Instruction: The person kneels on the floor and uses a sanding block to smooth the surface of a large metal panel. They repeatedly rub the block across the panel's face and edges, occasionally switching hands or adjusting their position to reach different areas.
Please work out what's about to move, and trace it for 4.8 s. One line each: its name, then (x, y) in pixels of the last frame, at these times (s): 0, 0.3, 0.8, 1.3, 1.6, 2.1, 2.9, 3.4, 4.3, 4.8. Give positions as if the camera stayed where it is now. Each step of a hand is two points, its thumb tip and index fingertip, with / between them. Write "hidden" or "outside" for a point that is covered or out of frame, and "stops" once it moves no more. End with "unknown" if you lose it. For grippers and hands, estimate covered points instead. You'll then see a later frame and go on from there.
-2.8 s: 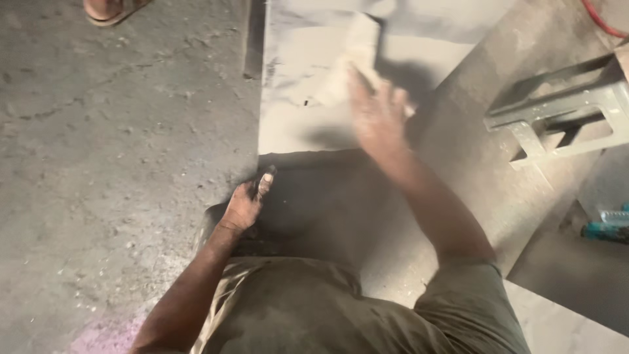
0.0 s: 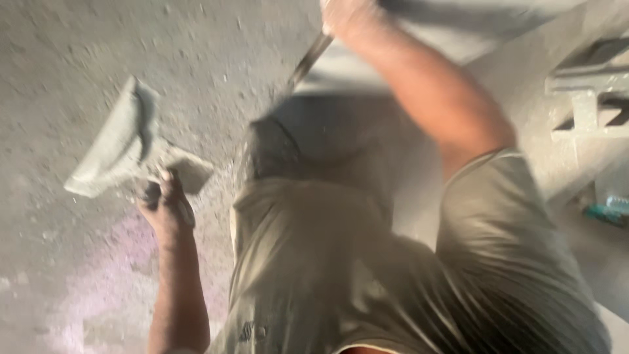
wide putty scraper: (133, 148) (173, 120) (416, 93) outside outside outside outside outside outside outside
left hand: (167, 174)/(164, 177) (200, 152)/(199, 143) (363, 107)/(353, 110) (371, 147)/(372, 136) (350, 127)/(349, 120) (386, 100)/(388, 75) (210, 57)/(271, 33) (313, 81)/(340, 84) (284, 99)/(313, 98) (314, 80)/(332, 85)
right hand: (325, 31)/(338, 25) (301, 20)/(307, 15) (411, 108)/(413, 90) outside outside (616, 41)/outside outside (612, 30)/(604, 15) outside outside

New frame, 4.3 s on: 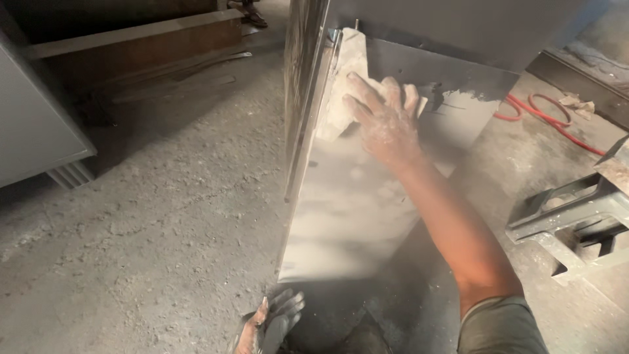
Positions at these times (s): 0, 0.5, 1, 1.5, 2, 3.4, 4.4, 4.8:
wide putty scraper: (349, 87) (485, 102) (432, 213) (343, 303) (321, 265) (502, 196) (356, 270) (363, 300)
left hand: (266, 298)/(293, 293) (293, 279)/(312, 281) (296, 231)/(318, 219) (323, 279)/(334, 272) (276, 248)/(323, 234) (303, 258)/(327, 252) (307, 261)/(351, 247) (291, 240)/(336, 222)
right hand: (368, 121)/(348, 99) (472, 135)/(473, 113) (455, 232)/(449, 211) (361, 301)/(353, 277) (343, 286)/(332, 263) (485, 223)/(487, 204) (378, 304)/(374, 279) (373, 317)/(369, 292)

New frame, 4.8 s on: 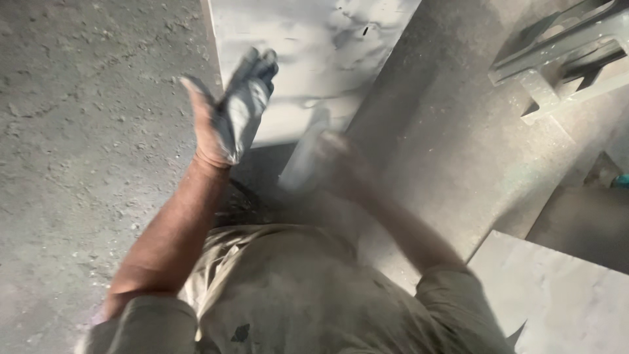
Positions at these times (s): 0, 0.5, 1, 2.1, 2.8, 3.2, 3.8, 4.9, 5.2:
wide putty scraper: (310, 152) (326, 160) (313, 27) (246, 25) (444, 22) (337, 152) (307, 105) outside outside
left hand: (191, 85)/(265, 59) (237, 118)/(269, 126) (259, 150)/(295, 164) (213, 179)/(257, 174) (232, 155)/(267, 154) (295, 145)/(306, 142) (249, 94)/(314, 86) (194, 127)/(243, 119) (201, 150)/(245, 138)
right hand: (320, 168)/(315, 143) (327, 162)/(317, 139) (330, 63)/(318, 42) (268, 58)/(255, 37) (438, 53)/(442, 33) (352, 157)/(345, 137) (329, 138)/(314, 113) outside outside

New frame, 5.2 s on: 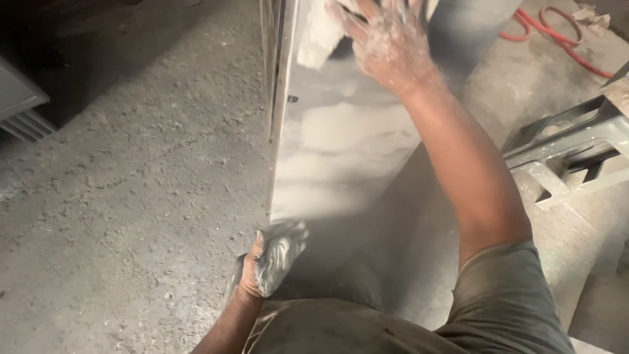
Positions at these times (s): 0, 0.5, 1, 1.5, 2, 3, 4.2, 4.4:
wide putty scraper: (324, 25) (444, 37) (611, 31) outside outside (292, 222) (339, 224) (344, 249)
left hand: (258, 232)/(292, 221) (298, 201)/(326, 198) (261, 209)/(291, 206) (216, 233)/(252, 222) (182, 246)/(219, 230) (221, 183)/(248, 173) (301, 175)/(350, 166) (265, 164)/(319, 164)
right hand: (366, 28)/(335, 6) (477, 55)/(460, 34) (563, 51)/(592, 22) outside outside (290, 242)/(291, 222) (356, 241)/(344, 224) (350, 259)/(337, 244)

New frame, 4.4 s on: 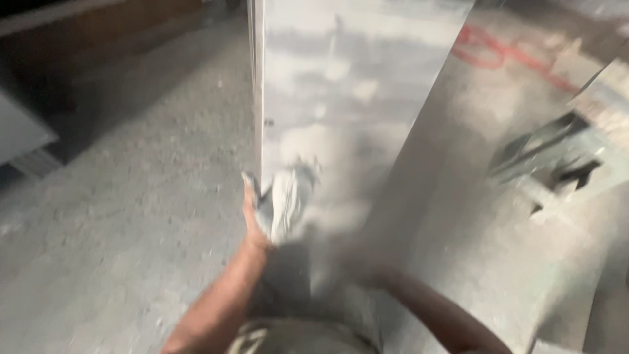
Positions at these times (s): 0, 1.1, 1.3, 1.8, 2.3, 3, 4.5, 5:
wide putty scraper: (326, 258) (382, 98) (427, 103) (329, 103) (309, 90) (448, 156) (304, 264) (337, 251)
left hand: (243, 177)/(293, 174) (273, 241)/(298, 246) (238, 250)/(275, 258) (237, 252)/(280, 251) (239, 261)/(281, 261) (271, 237)/(292, 236) (224, 185)/(278, 167) (321, 187)/(332, 193)
right hand: (333, 268)/(319, 253) (387, 118)/(374, 110) (431, 122)/(423, 118) (348, 134)/(337, 122) (330, 119)/(316, 104) (432, 172)/(435, 157) (322, 260)/(311, 247) (350, 233)/(343, 226)

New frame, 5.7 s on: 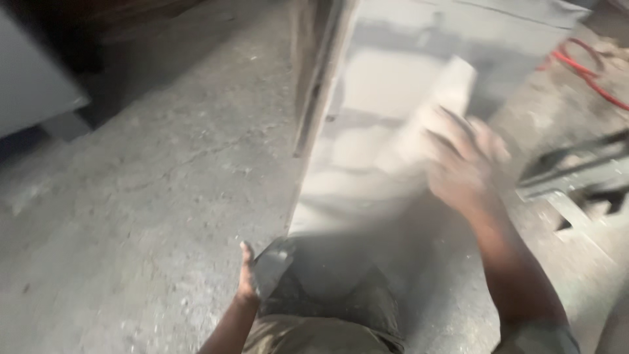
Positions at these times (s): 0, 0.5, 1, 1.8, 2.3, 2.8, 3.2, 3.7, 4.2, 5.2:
wide putty scraper: (437, 113) (401, 18) (561, 59) (381, 8) (460, 33) (606, 77) (447, 67) (501, 19) (400, 29) outside
left hand: (242, 245)/(284, 242) (310, 227)/(344, 238) (289, 216)/(327, 223) (246, 261)/(285, 258) (316, 232)/(347, 246) (296, 234)/(336, 239) (284, 240)/(313, 243) (278, 233)/(317, 236) (273, 245)/(303, 249) (284, 231)/(326, 239)
right hand: (436, 157)/(427, 138) (410, 69)/(392, 45) (551, 89)/(542, 73) (404, 51)/(381, 28) (454, 69)/(452, 47) (575, 110)/(596, 78) (411, 105)/(431, 74) (447, 62)/(487, 29) (417, 74)/(404, 48) (607, 96)/(628, 82)

